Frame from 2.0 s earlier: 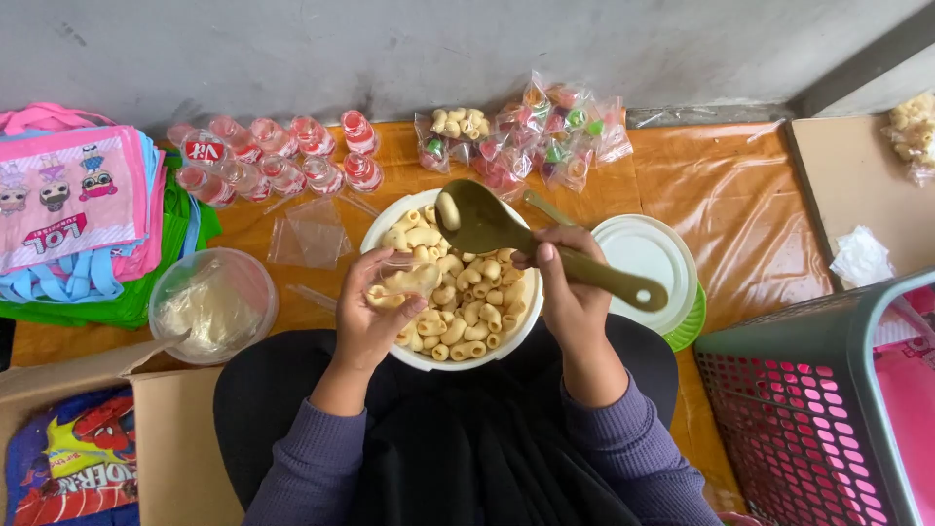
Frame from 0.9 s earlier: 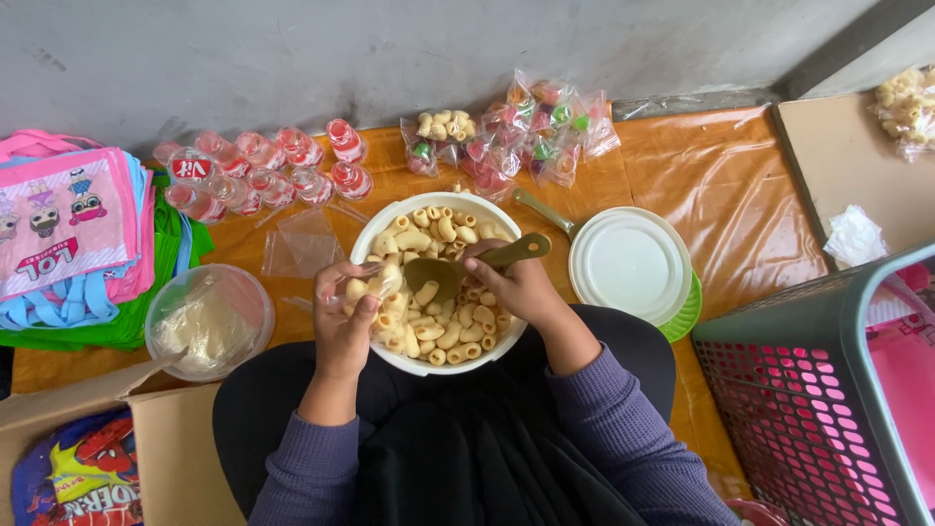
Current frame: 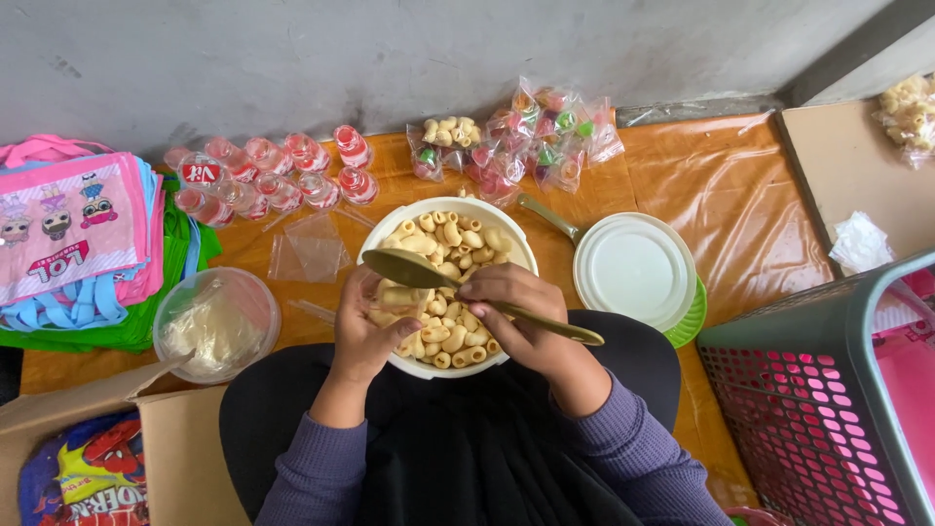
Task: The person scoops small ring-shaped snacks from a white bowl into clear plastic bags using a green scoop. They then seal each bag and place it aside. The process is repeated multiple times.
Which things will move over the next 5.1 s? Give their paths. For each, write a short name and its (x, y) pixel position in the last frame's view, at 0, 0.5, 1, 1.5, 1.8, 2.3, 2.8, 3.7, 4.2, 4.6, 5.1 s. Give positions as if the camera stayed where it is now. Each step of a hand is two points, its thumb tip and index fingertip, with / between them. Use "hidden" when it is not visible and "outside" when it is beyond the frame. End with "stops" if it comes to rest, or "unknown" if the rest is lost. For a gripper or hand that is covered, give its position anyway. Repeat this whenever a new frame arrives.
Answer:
olive green plastic scoop: (460, 288) (465, 276) (475, 257) stops
small clear plastic snack bag: (397, 302) (407, 304) (448, 312) (458, 319) (473, 338) (471, 343) (471, 341) (469, 338) (459, 396) (445, 363) (430, 352)
left hand: (425, 324)/(385, 262) (403, 302)/(398, 284) (472, 379)/(412, 264) (476, 358)/(451, 311) (490, 383)/(463, 305) (469, 354)/(458, 338) (476, 369)/(457, 330) (451, 347)/(464, 302) (444, 351)/(467, 307) (451, 337)/(445, 304) (427, 317)/(427, 309)
right hand: (467, 304)/(459, 295) (483, 301)/(457, 295) (473, 297)/(477, 286) (493, 319)/(500, 315) (500, 338)/(508, 337) (499, 344)/(504, 345) (500, 340)/(507, 342) (494, 345)/(505, 348) (460, 358)/(452, 349) (463, 340)/(454, 315) (455, 320)/(458, 311)

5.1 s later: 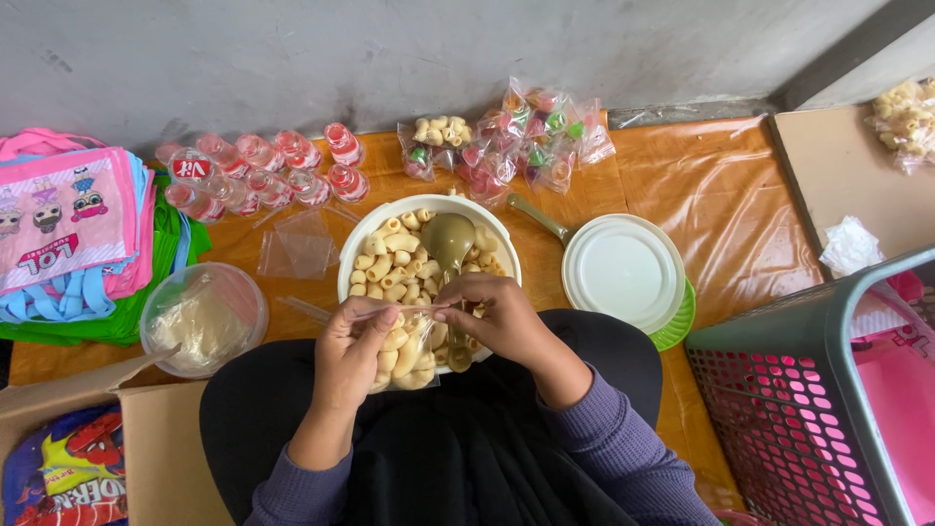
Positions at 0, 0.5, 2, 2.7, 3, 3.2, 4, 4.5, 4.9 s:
small clear plastic snack bag: (405, 348) (412, 351) (421, 358) (422, 363) (411, 358) (406, 360) (471, 121) stops
left hand: (403, 313)/(404, 305) (401, 310)/(403, 304) (404, 319)/(407, 319) (410, 321)/(412, 331) (387, 316)/(393, 321) (377, 311)/(380, 315) (225, 243)/(219, 243) (199, 264)/(172, 270) (239, 303)/(226, 310)
right hand: (429, 316)/(433, 308) (436, 308)/(438, 303) (435, 317)/(438, 317) (430, 325)/(437, 323) (442, 316)/(451, 313) (450, 313)/(460, 317) (496, 234)/(494, 223) (479, 250)/(471, 245) (473, 242)/(466, 237)

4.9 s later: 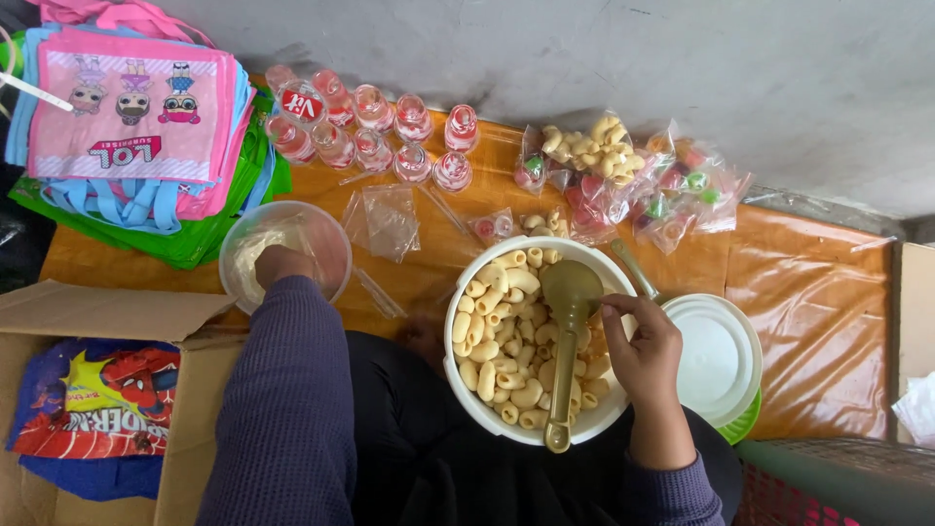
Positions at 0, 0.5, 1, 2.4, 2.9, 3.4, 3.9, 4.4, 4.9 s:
olive green plastic scoop: (567, 333) (567, 333) (567, 333) (567, 333) (567, 333) (567, 333) (567, 333) (567, 333) (589, 313)
small clear plastic snack bag: hidden hidden (300, 247) (562, 399) (560, 372) (558, 396) (558, 395) (530, 405) (484, 367)
left hand: (307, 262)/(292, 264) (313, 266)/(307, 272) (299, 240)/(282, 247) (558, 370)/(554, 360) (550, 362)/(517, 377) (533, 356)/(524, 377) (546, 435)/(533, 338) (531, 427)/(511, 342) (517, 411)/(489, 298)
right hand: (611, 307)/(606, 301) (601, 299)/(596, 294) (606, 296)/(598, 291) (570, 373)/(574, 360) (617, 336)/(610, 346) (592, 427)/(597, 412) (608, 404)/(597, 409) (594, 433)/(574, 425) (592, 362)/(571, 339)

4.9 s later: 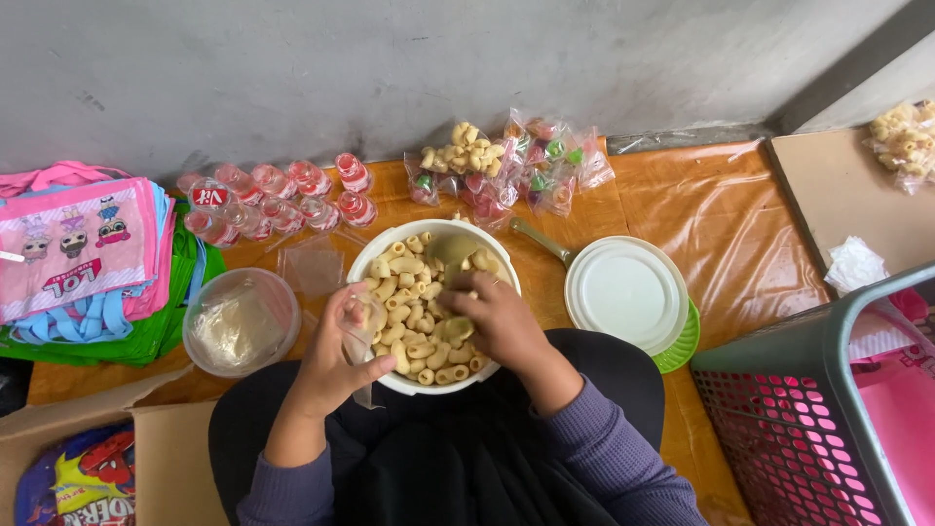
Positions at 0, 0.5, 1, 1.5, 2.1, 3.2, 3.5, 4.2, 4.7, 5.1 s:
olive green plastic scoop: (454, 275) (516, 262) (492, 284) (508, 256) (509, 257) (475, 284) (472, 285) (465, 287) (507, 270) (503, 293)
small clear plastic snack bag: (361, 339) (385, 338) (329, 333) (390, 311) (376, 305) (370, 310) stops
left hand: (396, 366)/(355, 284) (397, 346)/(403, 293) (295, 358)/(321, 279) (421, 326)/(372, 274) (405, 317)/(365, 271) (394, 321)/(362, 277) stops
right hand: (467, 314)/(436, 296) (547, 237)/(533, 241) (521, 247)/(508, 252) (559, 242)/(548, 240) (540, 261)/(527, 254) (504, 254)/(495, 259) (508, 254)/(497, 259) (492, 260)/(483, 263) (514, 274)/(508, 270) (529, 248)/(517, 268)

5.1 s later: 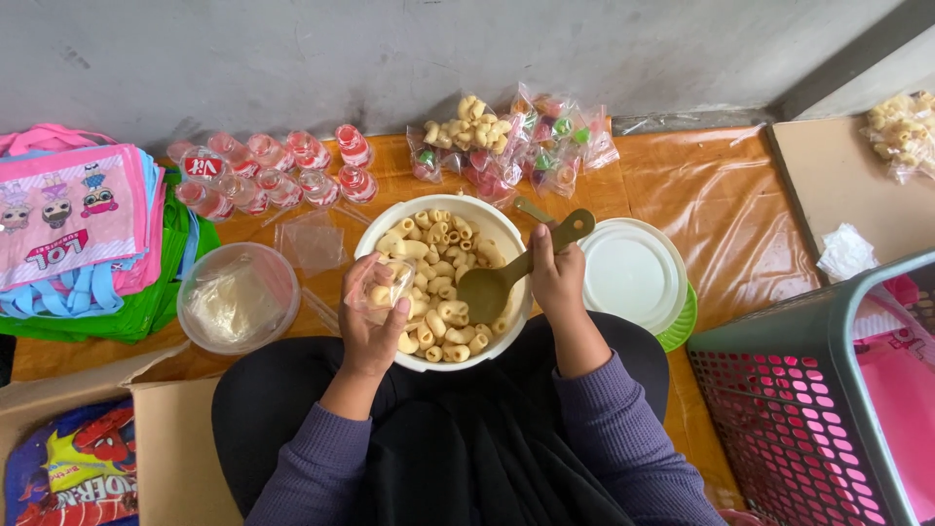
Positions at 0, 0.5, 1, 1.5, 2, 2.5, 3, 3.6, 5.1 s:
olive green plastic scoop: (514, 272) (491, 265) (482, 262) (479, 262) (500, 241) (514, 261) (497, 270) (495, 263) (491, 265)
small clear plastic snack bag: (384, 289) (391, 290) (400, 290) (386, 284) (399, 281) (393, 284) (395, 288) (402, 285) (403, 290)
left hand: (407, 302)/(374, 254) (419, 304)/(374, 253) (431, 307)/(379, 253) (390, 281)/(382, 262) (424, 299)/(381, 253) (401, 284)/(390, 261) (425, 302)/(382, 252) (433, 301)/(385, 250) (431, 307)/(389, 257)
right hand: (545, 226)/(530, 247) (534, 226)/(524, 242) (526, 296)/(515, 284) (508, 237)/(495, 250) (557, 248)/(537, 252) (515, 255)/(517, 257) (534, 226)/(525, 243) (524, 296)/(517, 283) (537, 283)/(520, 277)

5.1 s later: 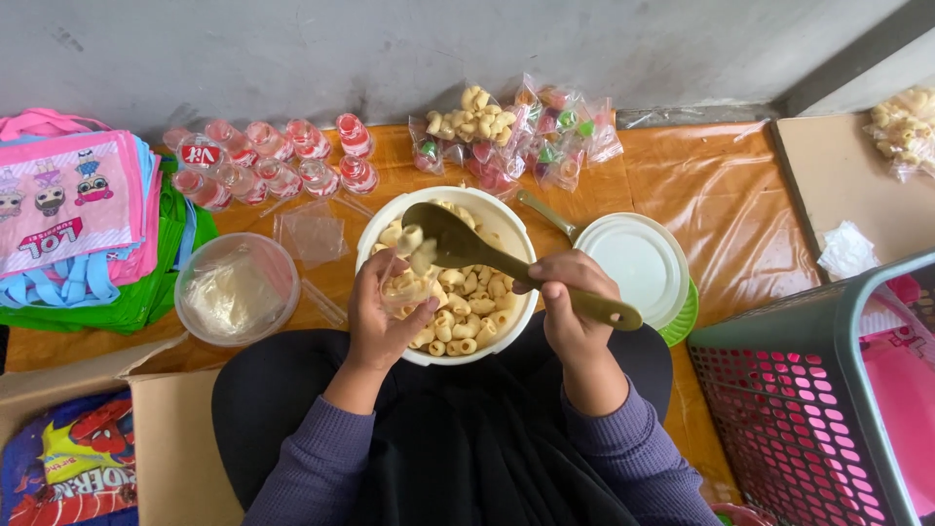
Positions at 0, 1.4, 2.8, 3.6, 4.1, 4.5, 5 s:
olive green plastic scoop: (500, 262) (528, 236) (493, 274) (503, 254) (491, 287) (483, 276) (522, 241)
small clear plastic snack bag: (408, 285) (402, 283) (405, 285) (397, 273) (374, 282) (359, 281) (411, 277)
left hand: (436, 302)/(393, 251) (432, 297)/(388, 252) (432, 297)/(392, 249) (411, 277)/(383, 247) (386, 273)/(354, 248) (386, 291)/(350, 245) (439, 299)/(394, 244)
right hand: (547, 280)/(529, 273) (580, 219)/(557, 233) (532, 311)/(516, 298) (504, 255)/(503, 254) (506, 263)/(501, 273) (509, 246)/(501, 257) (577, 255)/(555, 256)

